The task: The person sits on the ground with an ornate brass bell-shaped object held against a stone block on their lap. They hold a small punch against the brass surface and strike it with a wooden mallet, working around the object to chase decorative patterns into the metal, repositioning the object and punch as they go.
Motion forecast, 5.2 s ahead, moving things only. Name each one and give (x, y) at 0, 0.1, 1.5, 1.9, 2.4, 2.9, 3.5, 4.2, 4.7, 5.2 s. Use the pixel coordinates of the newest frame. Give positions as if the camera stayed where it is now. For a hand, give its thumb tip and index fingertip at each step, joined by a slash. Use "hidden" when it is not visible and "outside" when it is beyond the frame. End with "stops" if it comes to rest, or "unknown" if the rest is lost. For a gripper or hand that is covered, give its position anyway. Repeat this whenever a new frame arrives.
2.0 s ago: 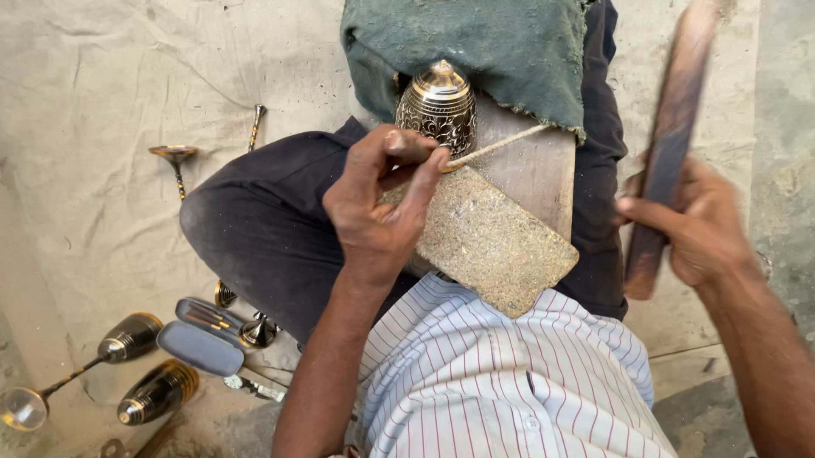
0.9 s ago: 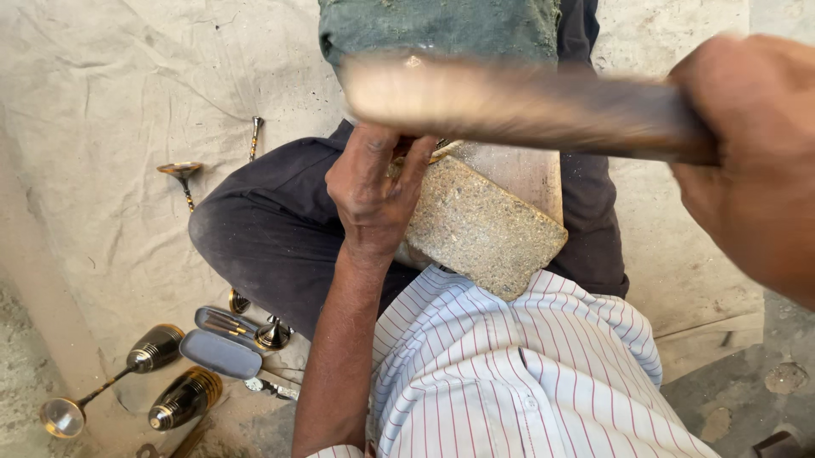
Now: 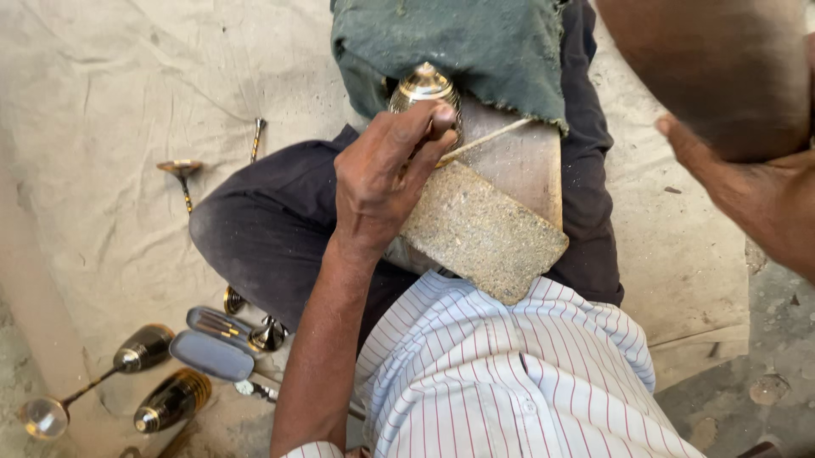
wooden mallet stick: (719, 76) (606, 117) (775, 81) (755, 50) (638, 51) (675, 175) (685, 195) (646, 194) (643, 181) (712, 228)
small chasing punch: (439, 120) (430, 122) (398, 122) (400, 129) (400, 127) (488, 126) (499, 144) (498, 143) (502, 137) (501, 130)
left hand: (450, 138)/(439, 104) (451, 139)/(438, 99) (426, 130)/(397, 100) (430, 133)/(398, 115) (436, 130)/(409, 108) (474, 143)/(491, 104) (496, 147)/(519, 124) (498, 148)/(510, 123) (481, 140)/(495, 118) (478, 139)/(497, 109)
right hand: (701, 147)/(709, 122) (685, 147)/(702, 122) (689, 128)/(711, 113) (682, 117)/(696, 101) (685, 95)/(716, 62) (588, 266)/(612, 233) (618, 244)/(657, 237) (642, 237)/(676, 235) (636, 233)/(668, 223) (625, 214)/(648, 210)

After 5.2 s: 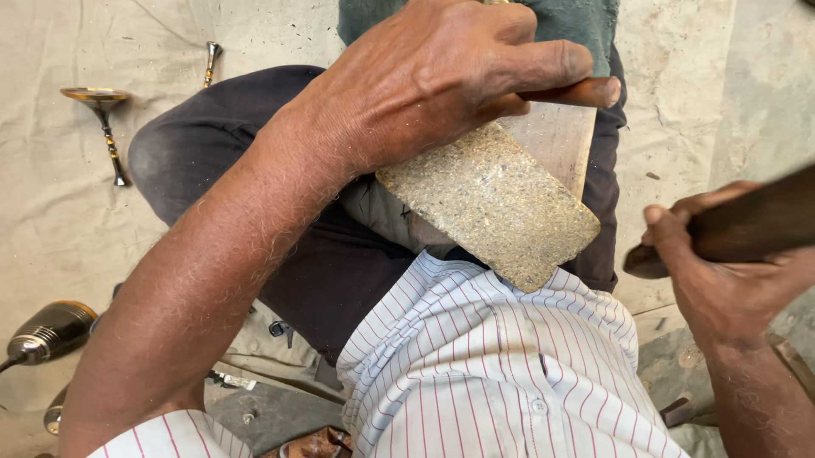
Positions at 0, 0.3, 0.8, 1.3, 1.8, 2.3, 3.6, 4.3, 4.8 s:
wooden mallet stick: (751, 223) (767, 230) (686, 151) (736, 231) (626, 174) (598, 170) (626, 179) (623, 149) (687, 153)
small chasing punch: (567, 93) (567, 91) (558, 91) (561, 89) (421, 198) hidden (550, 27) (560, 34) (563, 37)
left hand: (530, 101)/(570, 64) (523, 101)/(580, 62) (527, 103)/(565, 65) (518, 106)/(567, 55) (463, 191)/(451, 176) outside (519, 72)/outside (528, 69)/(581, 12) (522, 71)/(584, 9)
right hand: (655, 201)/(683, 199) (691, 198)/(707, 215) (682, 225)/(718, 219) (695, 208)/(711, 216) (577, 188)/(592, 170) (557, 178)/(565, 167) (569, 253)/(587, 213) (592, 230)/(625, 188) (601, 211)/(626, 192)

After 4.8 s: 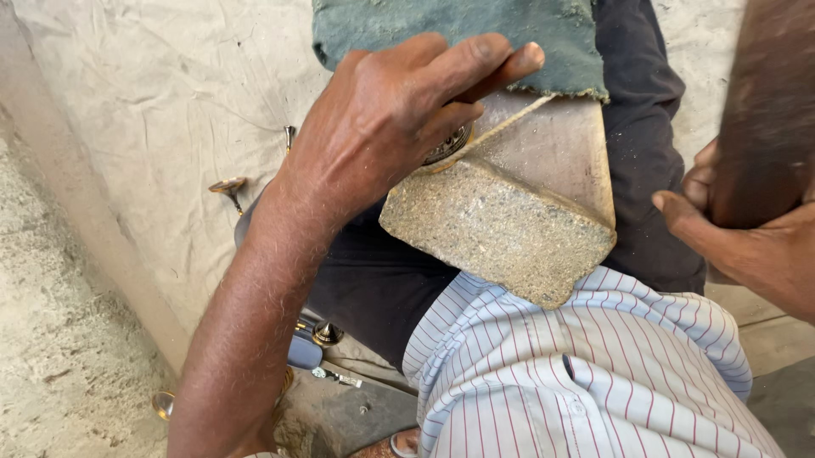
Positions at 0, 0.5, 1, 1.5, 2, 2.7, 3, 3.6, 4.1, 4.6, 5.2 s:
wooden mallet stick: (770, 114) (663, 133) (653, 128) (711, 133) (774, 161) (777, 181) (783, 185) (663, 104) (733, 123) (769, 190) (735, 149)
small chasing punch: (497, 76) (505, 79) (510, 82) (514, 86) (516, 89) (520, 92) (484, 49) (496, 57) (469, 69) (489, 105) (516, 123)
left hand: (475, 112)/(499, 53) (481, 108)/(505, 52) (487, 107)/(513, 61) (484, 112)/(502, 67) (489, 116)/(509, 72) (490, 119)/(515, 71) (472, 93)/(490, 30) (480, 95)/(491, 28) (460, 106)/(453, 55) (483, 129)/(488, 88) (490, 132)/(499, 113)
right hand: (661, 203)/(692, 176) (646, 208)/(678, 191) (655, 220)/(688, 200) (649, 221)/(687, 208) (644, 216)/(683, 200) (659, 223)/(685, 232) (670, 190)/(686, 191) (662, 189)/(696, 188) (659, 197)/(683, 180) (679, 222)/(698, 209) (644, 243)/(674, 222)

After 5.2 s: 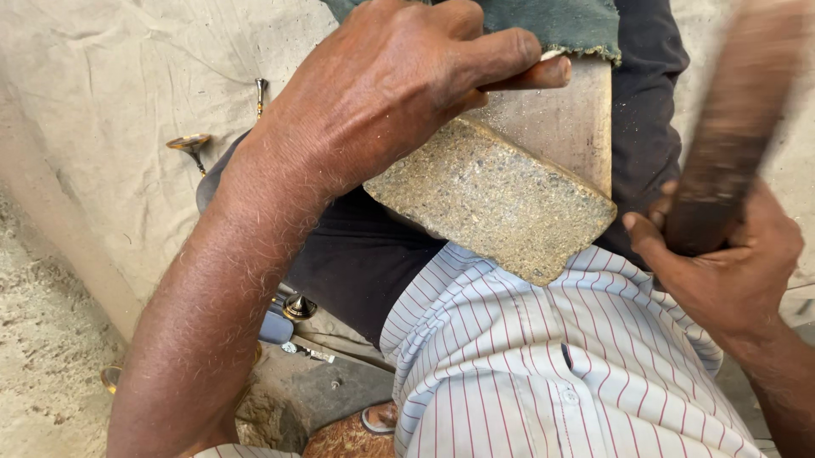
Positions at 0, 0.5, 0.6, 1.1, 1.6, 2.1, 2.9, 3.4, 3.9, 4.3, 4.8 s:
wooden mallet stick: (736, 127) (754, 144) (741, 159) (733, 131) (673, 140) outside outside outside outside hidden hidden
small chasing punch: (525, 76) (527, 84) (532, 87) (193, 50) (264, 125) (436, 47) (477, 55) (470, 43) (458, 41) (462, 36) (456, 41)
left hand: (495, 84)/(506, 63) (520, 82)/(535, 68) (515, 82)/(519, 74) (262, 32)/outside (300, 131)/(271, 105) (441, 85)/(430, 14) (452, 83)/(451, 34) (446, 79)/(444, 23) (446, 74)/(440, 20) (444, 75)/(436, 15) (443, 76)/(431, 21)
right hand: (634, 222)/(667, 201) (628, 221)/(660, 205) (626, 225)/(651, 214) (634, 196)/(652, 174) (616, 177)/(634, 159) (716, 193)/(740, 179) outside outside outside outside outside

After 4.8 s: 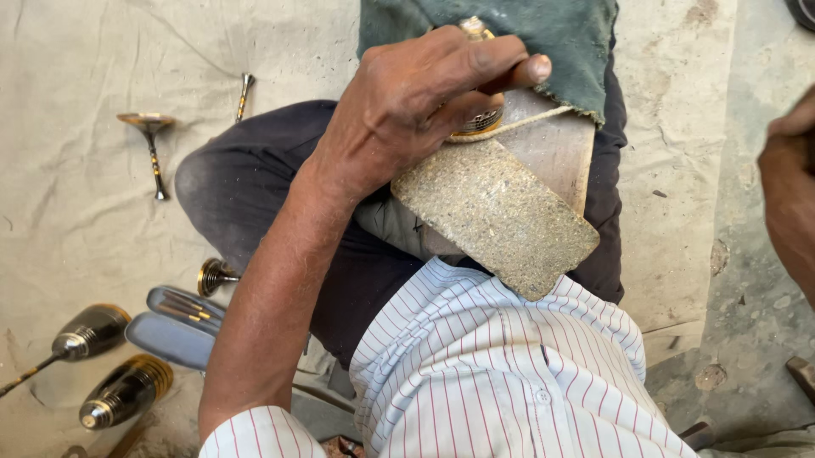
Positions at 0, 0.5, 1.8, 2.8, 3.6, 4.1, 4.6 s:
wooden mallet stick: hidden hidden (714, 87) (796, 100) (716, 66) (704, 68) (806, 69)
small chasing punch: (512, 78) (505, 79) (514, 72) (519, 64) (515, 63) (511, 67) (499, 54)
left hand: (485, 104)/(504, 55) (484, 104)/(503, 59) (497, 101)/(521, 48) (497, 92)/(525, 37) (490, 93)/(517, 40) (487, 92)/(509, 40) (484, 94)/(504, 41)
right hand: (773, 169)/(774, 130) (772, 169)/(775, 126) (722, 145)/(734, 121) (739, 138)/(750, 115) (751, 133)/(762, 112) (744, 136)/(756, 117) (744, 141)/(757, 122)

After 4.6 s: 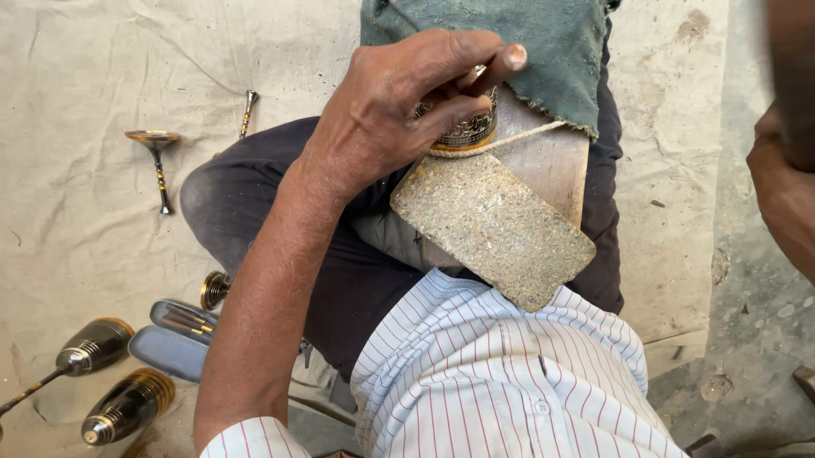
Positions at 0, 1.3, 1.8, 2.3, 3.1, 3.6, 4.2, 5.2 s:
wooden mallet stick: (793, 83) (727, 79) (665, 108) (652, 96) (658, 90) (667, 111) (770, 110) hidden
small chasing punch: (493, 73) (467, 84) (474, 110) (492, 103) (456, 92) (474, 124) (318, 107) hidden
ornate bell-shaped brass cup: (462, 104) (462, 104) (462, 104) (462, 104) (462, 104) (462, 104) (462, 104) (432, 100)
thin white rope loop: (503, 141) (503, 141) (503, 141) (503, 141) (503, 141) (503, 141) (503, 141) (469, 140)
left hand: (480, 110)/(497, 60) (477, 117)/(479, 66) (473, 125)/(484, 92) (471, 121)/(488, 85) (464, 120)/(457, 79) (463, 133)/(474, 102) (379, 115)/(342, 85) (416, 153)/(383, 83)
right hand: (737, 152)/(748, 134) (737, 157)/(750, 145) (738, 158)/(745, 141) (745, 144)/(748, 115) (742, 152)/(741, 135) (773, 160)/(763, 130) (690, 147)/(708, 125) (526, 174)/(517, 112)

